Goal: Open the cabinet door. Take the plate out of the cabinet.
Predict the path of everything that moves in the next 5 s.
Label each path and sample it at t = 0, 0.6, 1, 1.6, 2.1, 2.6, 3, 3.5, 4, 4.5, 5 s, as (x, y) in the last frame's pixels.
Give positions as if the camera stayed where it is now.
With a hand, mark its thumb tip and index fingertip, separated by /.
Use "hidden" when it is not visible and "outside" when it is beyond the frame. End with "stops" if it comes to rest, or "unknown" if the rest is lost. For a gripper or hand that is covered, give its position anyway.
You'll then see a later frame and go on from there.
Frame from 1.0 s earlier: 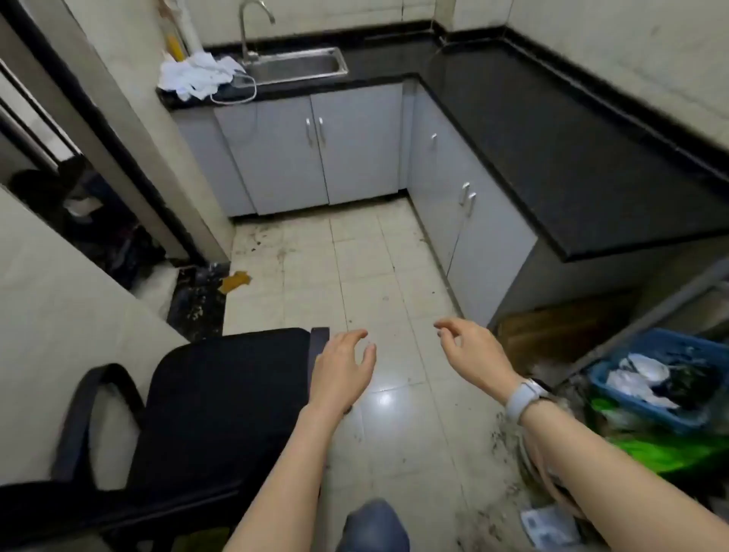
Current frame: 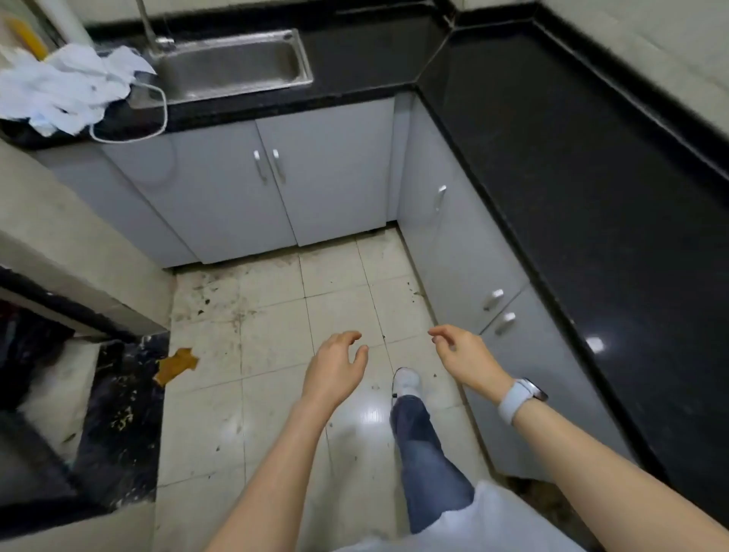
grey cabinet door: (421, 199) (421, 199) (421, 199) (426, 190) (389, 152) (375, 141) (370, 169) stops
white plate with red patterned rim: hidden hidden hidden hidden (456, 171) (456, 171) (456, 171) (465, 181) (435, 176) (382, 152) (437, 148)
left hand: (363, 346)/(358, 334) (387, 164)/(386, 165) (411, 160)/(415, 164) (430, 197)/(439, 193) (358, 150)/(365, 158) (335, 137)/(344, 121) (391, 189)/(398, 181) (414, 202)/(430, 191) (391, 199)/(397, 195) (366, 172)/(374, 175) (456, 166)/(470, 172)
right hand: (439, 338)/(428, 332) (428, 174)/(424, 177) (435, 193)/(434, 198) (442, 200)/(452, 203) (349, 181)/(357, 172) (356, 182)/(357, 179) (415, 206)/(417, 203) (461, 199)/(462, 198) (424, 204)/(429, 208) (373, 208)/(373, 205) (412, 227)/(419, 226)

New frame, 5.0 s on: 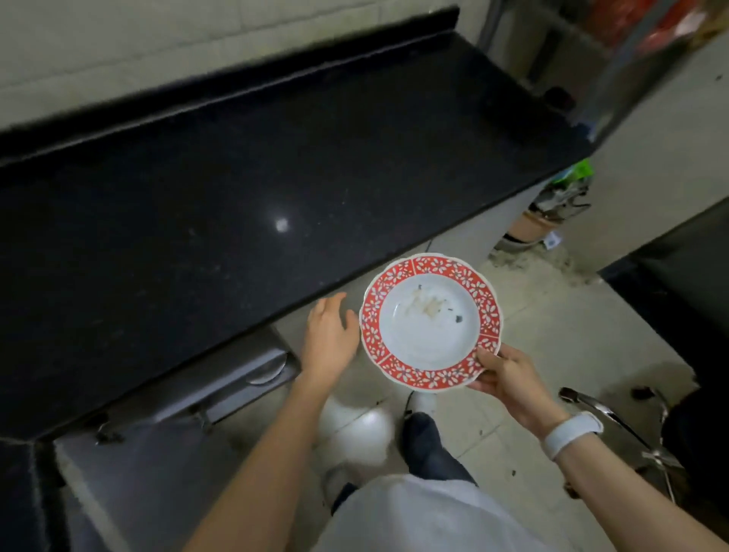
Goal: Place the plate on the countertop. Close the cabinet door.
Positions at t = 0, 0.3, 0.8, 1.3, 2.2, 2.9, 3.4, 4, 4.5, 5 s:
grey cabinet door: (160, 484) (160, 484) (160, 484) (160, 484) (160, 484) (160, 484) (160, 484) (172, 483) (210, 437) (219, 398)
white plate with red patterned rim: (431, 322) (548, 203) (616, 93) (539, 13) outside (519, 6) hidden hidden hidden hidden
left hand: (348, 312)/(340, 295) (440, 205)/(433, 190) (490, 139)/(479, 123) (471, 110)/(445, 94) (470, 113)/(443, 97) (488, 218)/(470, 224) (490, 517)/(465, 524) outside outside/(152, 551) (225, 439)/(202, 388)
right hand: (475, 351)/(463, 344) (554, 259)/(548, 252) (594, 165)/(590, 158) (533, 76)/(524, 76) (480, 48)/(471, 60) (501, 179)/(489, 189) (452, 400)/(449, 414) outside (259, 527)/(242, 530) (266, 417)/(229, 393)

